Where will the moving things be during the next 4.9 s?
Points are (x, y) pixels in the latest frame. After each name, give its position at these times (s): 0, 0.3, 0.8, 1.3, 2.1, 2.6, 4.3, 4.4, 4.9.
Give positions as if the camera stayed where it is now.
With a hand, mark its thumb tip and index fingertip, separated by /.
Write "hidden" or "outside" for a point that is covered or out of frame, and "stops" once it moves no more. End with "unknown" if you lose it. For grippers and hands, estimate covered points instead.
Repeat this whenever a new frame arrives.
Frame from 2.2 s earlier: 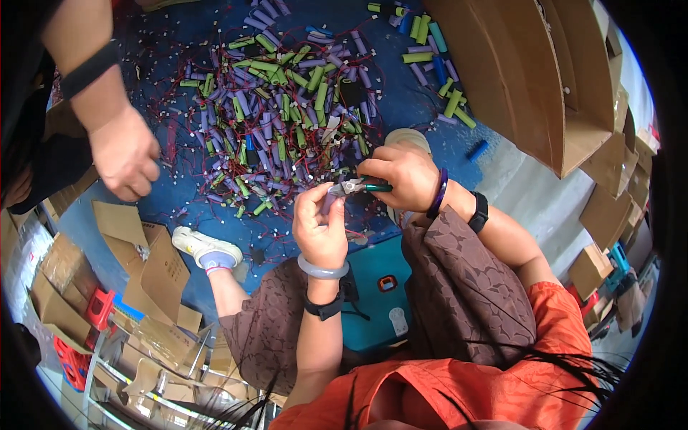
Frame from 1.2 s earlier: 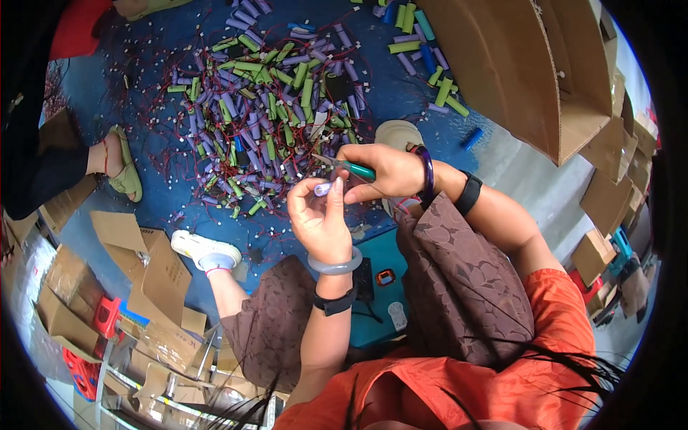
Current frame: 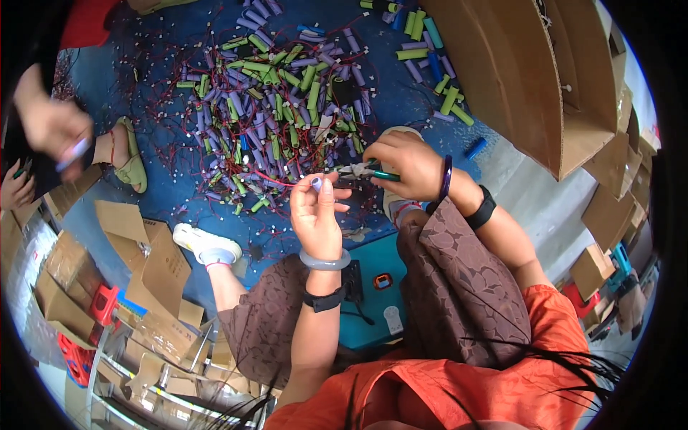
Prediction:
green-handled wire cutters: (367, 171) (356, 175) (369, 185) (383, 188) (352, 187) (353, 189) (358, 178) (357, 174) (346, 154)
purple battery cell: (317, 185) (327, 188) (331, 202) (323, 201) (326, 193) (326, 198) (324, 218) (326, 215) (329, 214)
purple battery cell: hidden hidden hidden hidden hidden hidden (339, 211) (342, 209) (335, 195)
left hand: (325, 182)/(322, 174) (335, 188)/(324, 177) (340, 196)/(332, 184) (338, 201)/(323, 189) (336, 194)/(320, 185) (335, 197)/(321, 192) (327, 210)/(327, 198) (330, 209)/(331, 196) (339, 198)/(329, 185)
right hand: (377, 182)/(369, 160) (374, 181)/(359, 159) (376, 207)/(371, 197) (387, 211)/(380, 208) (372, 186)/(362, 171) (369, 191)/(364, 174) (355, 204)/(352, 187) (351, 203)/(350, 186) (336, 184)/(339, 178)

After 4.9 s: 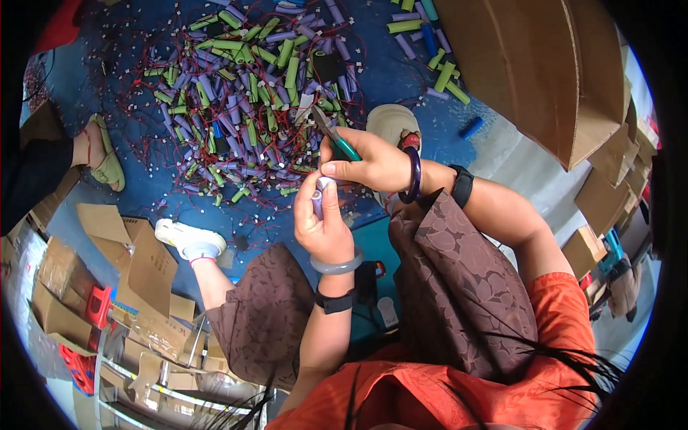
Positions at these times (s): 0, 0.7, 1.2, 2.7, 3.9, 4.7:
green-handled wire cutters: (334, 137) (323, 138) (324, 161) (319, 226) (333, 231) (352, 223)
purple battery cell: (317, 203) (334, 230) (310, 251) (284, 261) hidden hidden
purple battery cell: (324, 183) (336, 200) (320, 208) (304, 249) (303, 252) (295, 265)
left hand: (328, 186)/(316, 171) (336, 205)/(321, 195) (321, 229)/(310, 217) (308, 256)/(300, 240) (306, 265)/(300, 243) (299, 268)/(297, 254)
right hand: (324, 171)/(327, 164) (298, 165)/(305, 162) (321, 190)/(324, 174) (321, 260)/(314, 237) (348, 229)/(314, 218) (351, 258)/(341, 253)

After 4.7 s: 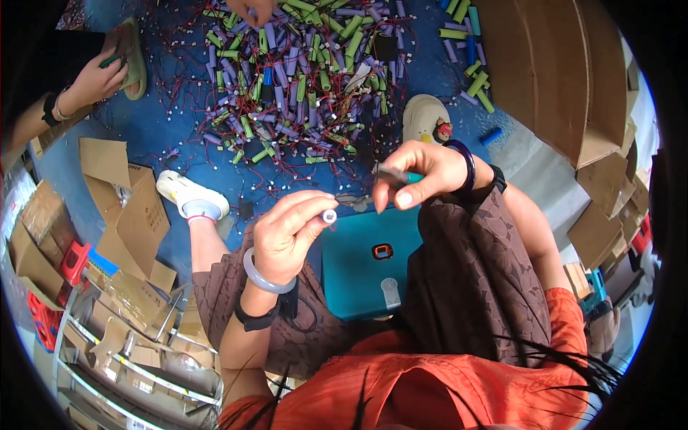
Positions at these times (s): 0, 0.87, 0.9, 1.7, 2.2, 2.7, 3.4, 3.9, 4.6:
green-handled wire cutters: (399, 176) (362, 168) (361, 168) (365, 183) (379, 161) (385, 163) (386, 167) (375, 178) (363, 183)
purple battery cell: hidden (306, 215) (306, 215) hidden hidden (300, 218) (310, 211) (316, 207) (320, 222)
purple battery cell: (328, 216) (315, 185) (314, 186) (334, 202) (329, 208) (308, 202) hidden hidden hidden
left hand: (330, 221)/(334, 203) (297, 195)/(304, 182) (297, 194)/(304, 182) (337, 212)/(336, 192) (341, 208)/(336, 194) (304, 188)/(309, 190) (311, 155)/(311, 162) (335, 192)/(330, 184) (341, 208)/(337, 189)
right hand: (395, 209)/(379, 208) (374, 175)/(360, 151) (374, 176)/(358, 152) (376, 189)/(359, 170) (402, 168)/(389, 158) (411, 164)/(400, 149) (410, 174)/(402, 153) (388, 184)/(374, 162) (380, 176)/(355, 157)

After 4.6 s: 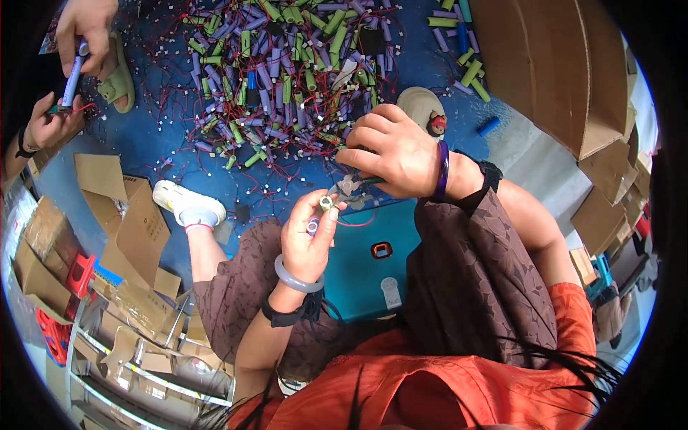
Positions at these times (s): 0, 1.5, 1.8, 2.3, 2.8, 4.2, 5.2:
green-handled wire cutters: (354, 184) (365, 204) (381, 202) (372, 154) (358, 157) (355, 187) hidden
purple battery cell: (312, 227) (330, 239) hidden hidden hidden (304, 224) hidden
green battery cell: (326, 203) (345, 224) (344, 225) (318, 203) (350, 227) (321, 201) (314, 206)
left hand: (332, 212)/(327, 191) (352, 233)/(353, 212) (350, 230)/(353, 212) (325, 207)/(322, 187) (345, 228)/(355, 203) (328, 205)/(321, 184) (318, 177)/(322, 187)
right hand: (371, 175)/(343, 158) (384, 199)/(361, 190) (395, 233)/(376, 229) (389, 158)/(375, 138) (372, 161)/(362, 142) (371, 191)/(367, 174) (421, 170)/(409, 155)

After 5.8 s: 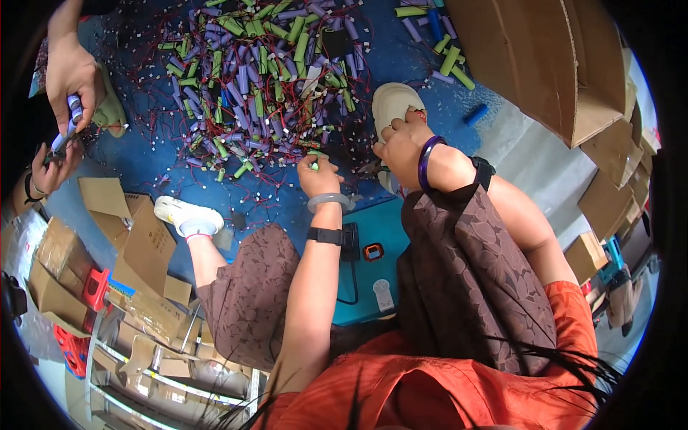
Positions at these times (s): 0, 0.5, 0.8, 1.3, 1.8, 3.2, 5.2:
green-handled wire cutters: (372, 167) (354, 177) (344, 192) (333, 200) (316, 201) (328, 191) (329, 128)
purple battery cell: hidden hidden hidden (287, 240) hidden (279, 237) (312, 294)
green battery cell: (314, 167) (312, 182) (299, 234) (295, 228) (301, 224) hidden (322, 260)
green battery cell: (317, 155) (320, 166) (310, 229) (306, 224) (308, 216) (296, 208) (317, 242)
left hand: (322, 153)/(317, 156) (313, 163)/(308, 165) (300, 225)/(300, 213) (311, 229)/(302, 212) (313, 225)/(308, 207) (302, 218)/(292, 197) (291, 235)/(313, 234)
right hand: (403, 168)/(388, 151) (377, 180)/(360, 161) (357, 199)/(337, 176) (348, 205)/(328, 185) (322, 229)/(322, 196) (352, 194)/(332, 176) (356, 142)/(349, 130)

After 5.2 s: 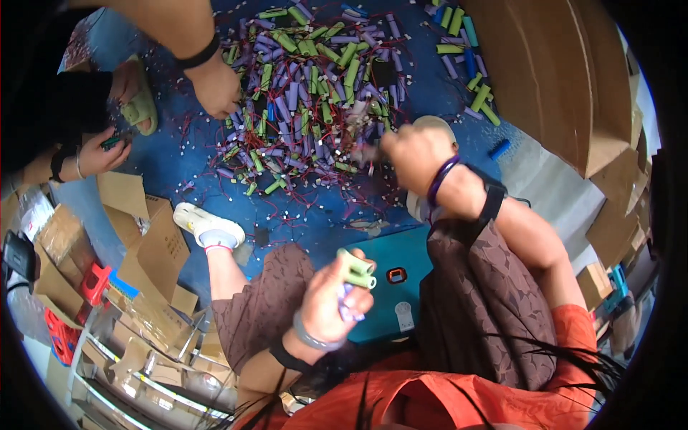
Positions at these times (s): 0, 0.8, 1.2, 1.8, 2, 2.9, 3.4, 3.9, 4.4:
green-handled wire cutters: (371, 154) (374, 224) (365, 231) (364, 235) (371, 235) (363, 222) (359, 225) (371, 208) (365, 214)
purple battery cell: (346, 312) (314, 266) hidden hidden hidden (319, 276) (322, 261) hidden hidden
purple battery cell: (347, 291) hidden hidden hidden hidden (319, 261) hidden hidden hidden
green battery cell: (358, 278) hidden hidden hidden hidden (330, 247) (329, 253) hidden hidden
green battery cell: (355, 261) (329, 247) (339, 245) (341, 245) (337, 244) (327, 236) (341, 240) (333, 234) (333, 235)
left hand: (330, 253)/(351, 253) (341, 250)/(334, 234) (348, 252)/(338, 234) (346, 253)/(339, 235) (346, 251)/(338, 235) (310, 233)/(320, 230) (348, 245)/(343, 236) (340, 239)/(334, 226) (345, 242)/(336, 232)
right hand: (395, 169)/(390, 157) (394, 227)/(384, 210) (389, 233)/(373, 217) (388, 232)/(375, 219) (377, 246)/(375, 232) (366, 238)/(353, 220) (364, 245)/(370, 232) (385, 205)/(370, 192) (383, 207)/(365, 195)

